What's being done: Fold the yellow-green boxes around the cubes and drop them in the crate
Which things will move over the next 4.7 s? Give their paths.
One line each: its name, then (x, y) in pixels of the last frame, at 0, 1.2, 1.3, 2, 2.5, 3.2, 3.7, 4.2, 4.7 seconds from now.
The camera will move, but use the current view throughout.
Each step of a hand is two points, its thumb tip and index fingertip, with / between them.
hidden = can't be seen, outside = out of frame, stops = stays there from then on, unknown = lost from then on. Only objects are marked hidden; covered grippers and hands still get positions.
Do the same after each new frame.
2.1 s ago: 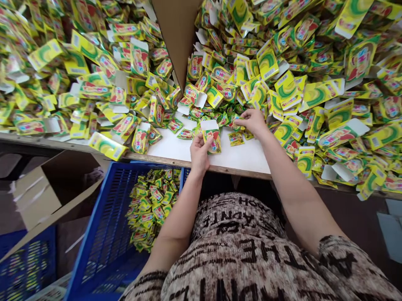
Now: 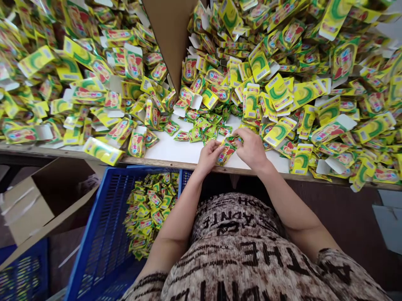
yellow-green box: (224, 153) (238, 156) (238, 156) (238, 156) (241, 155) (246, 157) (186, 188) hidden hidden
bunch of yellow wrapped cubes: (247, 131) (247, 131) (247, 131) (247, 131) (247, 131) (247, 131) (244, 133) (235, 149) (245, 158)
left hand: (227, 146)/(223, 147) (240, 153)/(238, 145) (238, 148)/(237, 142) (240, 154)/(238, 147) (244, 151)/(242, 146) (246, 158)/(248, 152) (194, 180)/(192, 177) (190, 153)/(189, 151) (209, 106)/(197, 91)
right hand: (239, 143)/(232, 137) (242, 151)/(239, 148) (243, 148)/(239, 143) (243, 152)/(242, 148) (245, 148)/(244, 148) (249, 156)/(251, 156) (241, 139)/(243, 131) (231, 149)/(231, 147) (243, 157)/(246, 151)

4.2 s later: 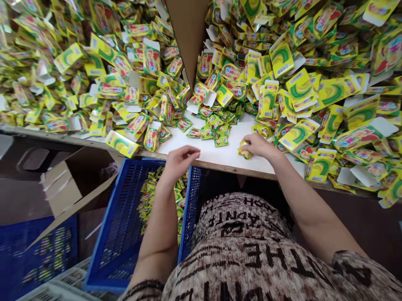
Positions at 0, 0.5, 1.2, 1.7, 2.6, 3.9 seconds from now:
yellow-green box: (204, 93) (211, 93) (247, 149) (249, 152) (255, 161) (255, 160)
bunch of yellow wrapped cubes: (245, 150) (256, 160) (263, 137) (254, 144) hidden hidden
left hand: (200, 151)/(199, 149) (222, 104)/(210, 88) (256, 153)/(246, 144) (258, 152)/(249, 147) (255, 150)/(255, 151) (255, 160)/(255, 154)
right hand: (241, 149)/(242, 147) (253, 158)/(257, 153) (262, 142)/(268, 134) (257, 147)/(253, 142) (265, 154)/(265, 145) (258, 158)/(257, 155)

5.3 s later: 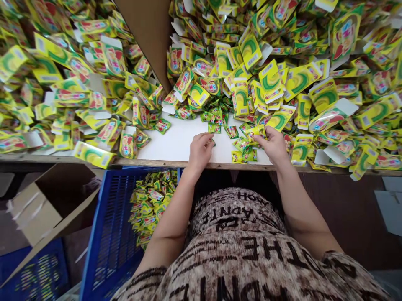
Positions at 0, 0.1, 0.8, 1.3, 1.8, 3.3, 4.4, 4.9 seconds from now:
yellow-green box: (280, 119) (280, 119) (280, 119) (280, 119) (274, 125) (227, 153) stops
bunch of yellow-green wrapped cubes: (255, 133) (255, 129) (245, 144) (272, 149) (299, 143) hidden hidden hidden
left hand: (215, 144)/(215, 136) (216, 141)/(218, 141) (247, 151)/(244, 146) (265, 144)/(257, 150) (256, 131)/(255, 127) (233, 152)/(233, 145) (224, 140)/(222, 135) (223, 136)/(224, 135)
right hand: (253, 135)/(258, 133) (253, 132)/(257, 127) (246, 141)/(249, 141) (268, 151)/(269, 150) (290, 146)/(290, 143) (229, 146)/(230, 149) (228, 138)/(230, 138) (228, 135)/(228, 139)

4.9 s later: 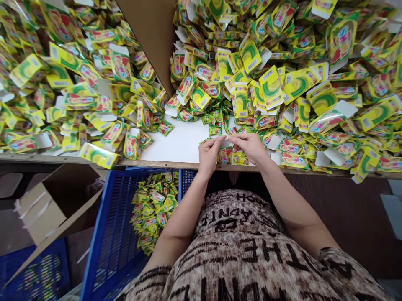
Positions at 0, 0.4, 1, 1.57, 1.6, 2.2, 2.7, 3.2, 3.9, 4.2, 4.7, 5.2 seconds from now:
yellow-green box: (271, 140) (271, 140) (271, 140) (271, 140) (271, 140) (271, 140) (271, 140) (271, 140) (232, 145) (236, 144) (238, 154) (236, 153)
bunch of yellow-green wrapped cubes: hidden hidden hidden (240, 155) (240, 155) (242, 152) (246, 151) (308, 163) (247, 148) (259, 139) (243, 144) hidden
left hand: (224, 137)/(225, 136) (227, 143)/(222, 143) (226, 151)/(226, 145) (176, 184)/(174, 181) (182, 180)/(181, 179) (233, 157)/(236, 152) (250, 155)/(246, 148) (287, 168)/(289, 161) (226, 142)/(224, 132) (242, 147)/(237, 140) (243, 153)/(242, 148) (244, 157)/(244, 149)
right hand: (228, 137)/(229, 141) (228, 144)/(228, 143) (239, 147)/(234, 144) (246, 159)/(245, 145) (246, 159)/(245, 145) (245, 154)/(246, 146) (246, 152)/(251, 151) (313, 161)/(311, 163) (246, 148)/(244, 147) (253, 142)/(253, 139) (245, 146)/(241, 147) (242, 149)/(241, 153)

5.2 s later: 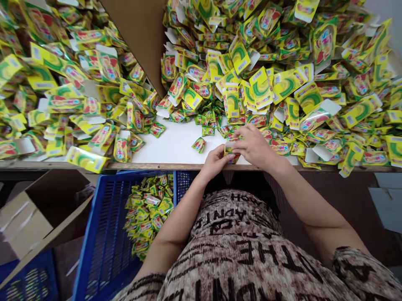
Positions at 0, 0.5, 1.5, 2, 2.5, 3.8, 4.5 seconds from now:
bunch of yellow-green wrapped cubes: hidden hidden hidden hidden hidden (258, 141) (242, 150)
left hand: (236, 156)/(236, 149) (230, 152)/(233, 146) (232, 152)/(231, 146) (232, 150)/(234, 140) unknown
right hand: (234, 148)/(234, 152) (234, 152)/(235, 150) (231, 149)/(231, 147) (275, 142)/(289, 134) (340, 151)/(352, 144) (258, 140)/(256, 136) (244, 149)/(242, 143)

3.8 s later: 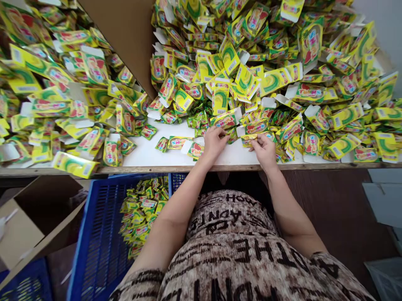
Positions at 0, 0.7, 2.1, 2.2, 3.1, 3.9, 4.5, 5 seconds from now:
yellow-green box: (195, 150) (195, 150) (220, 153) stops
bunch of yellow-green wrapped cubes: (249, 140) (234, 150) (236, 142) (234, 144) (224, 144) hidden hidden hidden
left hand: (229, 137)/(226, 137) (238, 155)/(231, 145) (230, 151)/(225, 145) (227, 151)/(223, 145) (229, 154)/(225, 148) (229, 156)/(227, 149) (218, 152)/(219, 143) (220, 146)/(220, 139)
right hand: (250, 140)/(248, 136) (236, 149)/(234, 144) (233, 143)/(233, 138) (231, 144)/(229, 140) (225, 143)/(222, 144) (224, 152)/(224, 147) (222, 151)/(221, 146) (223, 147)/(223, 142)

